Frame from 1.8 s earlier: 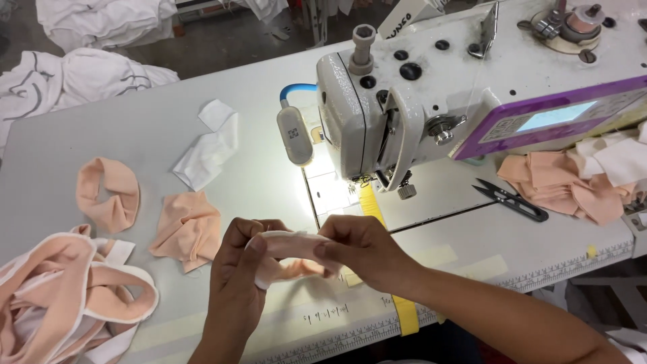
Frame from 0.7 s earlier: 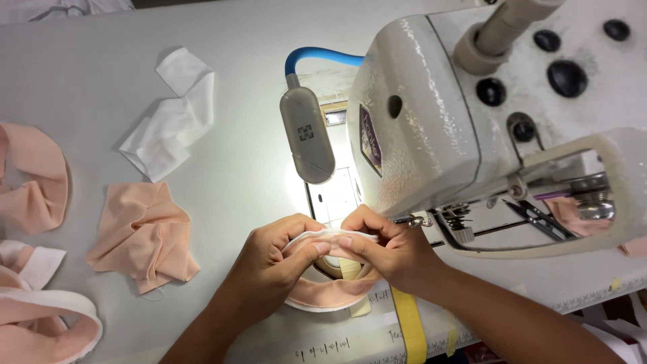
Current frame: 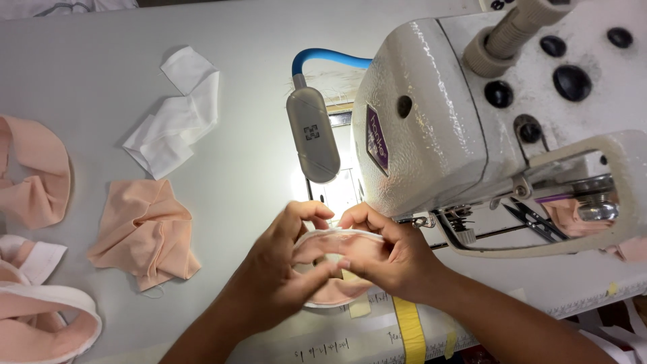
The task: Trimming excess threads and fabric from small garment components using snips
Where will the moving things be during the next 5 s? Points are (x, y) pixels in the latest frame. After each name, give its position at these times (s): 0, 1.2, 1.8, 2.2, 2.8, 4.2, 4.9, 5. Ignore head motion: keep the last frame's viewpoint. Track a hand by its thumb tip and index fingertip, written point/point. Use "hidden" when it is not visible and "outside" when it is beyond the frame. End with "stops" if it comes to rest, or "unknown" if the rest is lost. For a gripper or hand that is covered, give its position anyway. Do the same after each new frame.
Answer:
peach fabric loop with white trim: (336, 263) (317, 282) (330, 276) (331, 277) (325, 277) (328, 271) (318, 280) (316, 280)
left hand: (324, 262)/(328, 224) (325, 254)/(326, 263) (321, 268)/(292, 278) (326, 267)/(312, 277) (315, 251)/(318, 270) (325, 262)/(321, 267) (323, 282)/(321, 265) (325, 281)/(322, 261)
right hand: (343, 258)/(344, 239) (347, 262)/(344, 262) (348, 257)/(351, 261) (345, 265)/(337, 249) (339, 268)/(348, 265) (337, 267)/(345, 263) (355, 277)/(347, 272) (350, 278)/(343, 270)

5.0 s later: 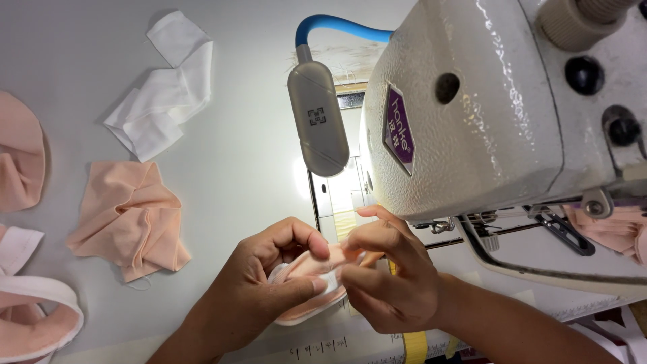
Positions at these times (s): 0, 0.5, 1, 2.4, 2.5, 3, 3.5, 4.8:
peach fabric loop with white trim: (315, 281) (315, 278) (311, 279) (328, 243) (329, 244) outside outside outside
left hand: (325, 282)/(322, 260) (324, 260)/(320, 242) (329, 260)/(319, 237) (319, 254)/(319, 215) (320, 255)/(320, 217) outside/(355, 359) outside outside
right hand: (353, 282)/(346, 273) (352, 272)/(346, 273) (349, 284)/(338, 275) (345, 247)/(348, 257) (346, 246)/(352, 258) outside/(336, 329) outside outside

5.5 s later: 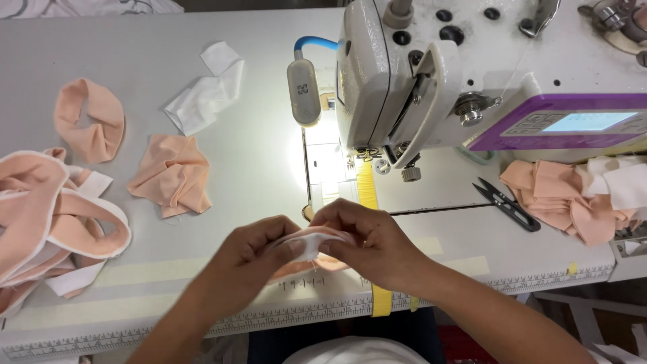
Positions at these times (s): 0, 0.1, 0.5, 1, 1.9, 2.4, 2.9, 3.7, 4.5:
peach fabric loop with white trim: (311, 249) (305, 253) (337, 252) (332, 240) (319, 205) (315, 211) (313, 212) (323, 228) (320, 256)
black thread snips: (508, 205) (508, 205) (508, 205) (508, 205) (508, 205) (508, 205) (508, 205) hidden (378, 273)
left hand: (302, 244)/(301, 258) (292, 242)/(298, 252) (321, 242)/(322, 218) (329, 235)/(341, 212) (312, 196)/(315, 203) (311, 194)/(315, 204) (310, 196)/(313, 206) (322, 217)/(321, 227) (316, 275)/(304, 244)
right hand: (321, 244)/(316, 234) (325, 242)/(323, 248) (349, 263)/(344, 249) (348, 228)/(341, 230) (325, 201)/(328, 206) (325, 203)/(332, 212) (327, 203)/(335, 214) (456, 215)/(465, 181) (339, 272)/(372, 291)

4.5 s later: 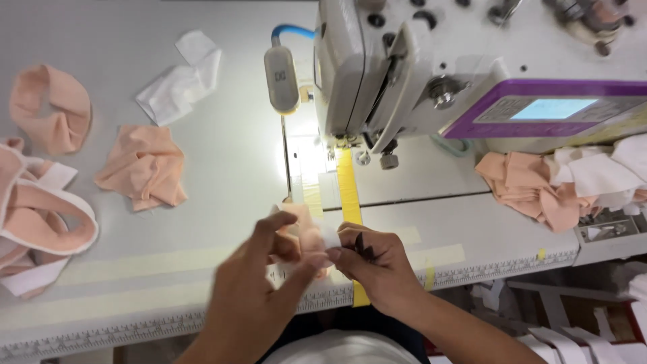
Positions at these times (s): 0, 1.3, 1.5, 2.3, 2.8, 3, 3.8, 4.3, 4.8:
peach fabric loop with white trim: (307, 237) (299, 199) (300, 198) (297, 190) (291, 186) (292, 190) (306, 200) (302, 190) (303, 192)
black thread snips: (364, 251) (348, 191) (349, 198) (337, 236) (345, 241) (344, 240) (356, 209) (339, 239) (339, 241)
left hand: (304, 254)/(291, 224) (309, 200)/(308, 193) (307, 196)/(306, 192) (307, 200)/(305, 196) (308, 208)/(313, 195) (309, 207)/(312, 194) (308, 208)/(308, 204) (309, 203)/(305, 197) (309, 201)/(304, 196)
right hand: (326, 252)/(359, 269) (319, 198)/(332, 212) (322, 201)/(334, 214) (328, 215)/(319, 242) (328, 218)/(326, 244) (330, 220)/(330, 248) (333, 214)/(337, 217) (334, 220)/(319, 250) (329, 216)/(323, 246)

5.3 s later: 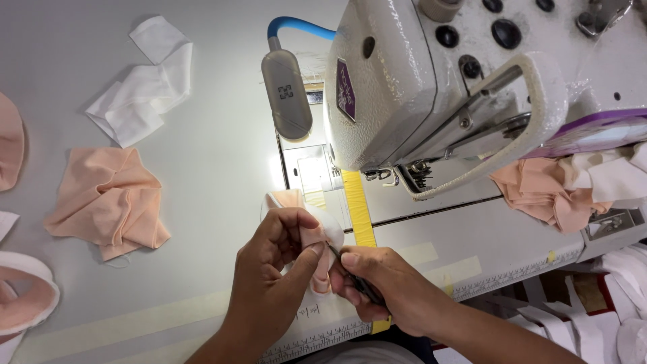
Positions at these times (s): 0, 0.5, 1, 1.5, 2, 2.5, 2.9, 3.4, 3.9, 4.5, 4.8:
peach fabric loop with white trim: (311, 235) (312, 237) (313, 239) (309, 243) (335, 259) (342, 311) (319, 271) (285, 238) (285, 232) (286, 232) (289, 236)
black thread snips: (357, 278) (359, 277) (358, 279) (362, 248) (385, 254) (405, 259) (364, 230) (323, 202) (309, 197) (308, 199) (304, 203)
left hand: (316, 247)/(313, 229) (317, 248)/(315, 233) (318, 251)/(318, 237) (311, 251)/(306, 237) (337, 292)/(322, 269) (320, 297)/(328, 308) (318, 276)/(311, 288) (276, 205)/(281, 199) (276, 210)/(280, 201) (278, 212)/(283, 202) (281, 214)/(288, 202)
right hand: (343, 254)/(338, 290) (344, 254)/(347, 292) (343, 254)/(347, 291) (346, 256)/(353, 280) (347, 264)/(369, 279) (369, 275)/(370, 282) (351, 262)/(359, 267) (296, 204)/(301, 205) (305, 196)/(326, 207) (304, 196)/(329, 211) (301, 205)/(326, 215)

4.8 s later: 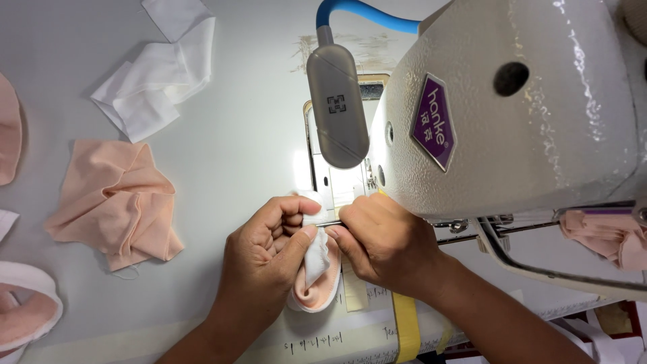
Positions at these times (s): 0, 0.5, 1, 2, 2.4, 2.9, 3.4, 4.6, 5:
peach fabric loop with white trim: (315, 257) (315, 257) (315, 258) (312, 251) (313, 251) (317, 258) (317, 258) (318, 252) (342, 323)
black thread snips: (337, 223) (342, 220) (339, 225) (336, 221) (335, 222) (345, 227) (344, 225) (345, 241) (409, 293)
left hand: (308, 231)/(317, 216) (309, 230)/(314, 225) (309, 234)/(317, 225) (301, 235)/(312, 214) (306, 236)/(316, 215) (310, 239)/(320, 219) (311, 231)/(319, 221) (311, 234)/(320, 208) (331, 312)/(336, 289)
right hand: (334, 227)/(361, 239) (338, 223)/(367, 233) (337, 226)/(363, 234) (335, 221)/(363, 235) (332, 224)/(361, 236) (341, 233)/(367, 242) (341, 225)/(369, 237) (339, 241)/(357, 250) (359, 306)/(359, 307)

